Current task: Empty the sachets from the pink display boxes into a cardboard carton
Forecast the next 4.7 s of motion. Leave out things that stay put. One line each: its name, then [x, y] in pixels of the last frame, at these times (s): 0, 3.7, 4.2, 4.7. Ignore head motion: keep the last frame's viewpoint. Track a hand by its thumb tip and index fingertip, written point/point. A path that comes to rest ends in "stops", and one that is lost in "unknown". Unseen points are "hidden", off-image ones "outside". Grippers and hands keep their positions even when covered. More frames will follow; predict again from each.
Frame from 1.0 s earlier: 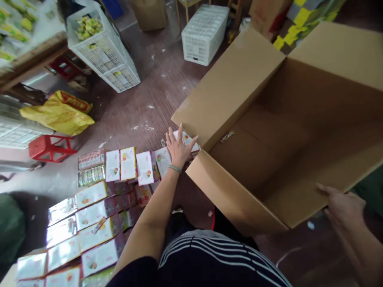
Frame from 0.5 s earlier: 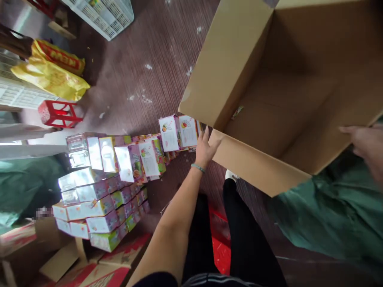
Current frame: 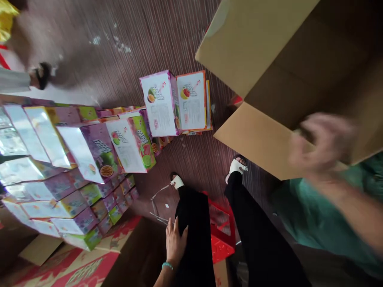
green woven sack: [326, 219] outside [347, 151] outside

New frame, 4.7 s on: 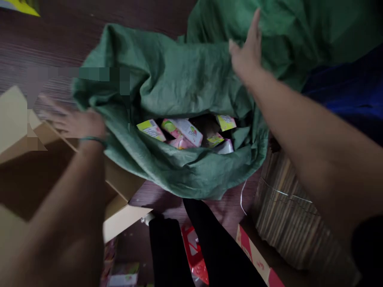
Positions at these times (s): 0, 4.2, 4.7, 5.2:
large open cardboard carton: [39, 179] [83, 215] [90, 216] [91, 230]
green woven sack: [174, 116] [158, 179] stops
pink-orange display box: hidden [80, 263] [92, 260] [99, 282]
left hand: [109, 107]/[63, 100] [95, 250]/[81, 262] [98, 250]/[83, 265] outside/[101, 278]
right hand: [225, 56]/[243, 34] [133, 219]/[135, 212] [140, 220]/[141, 215] [122, 245]/[121, 234]

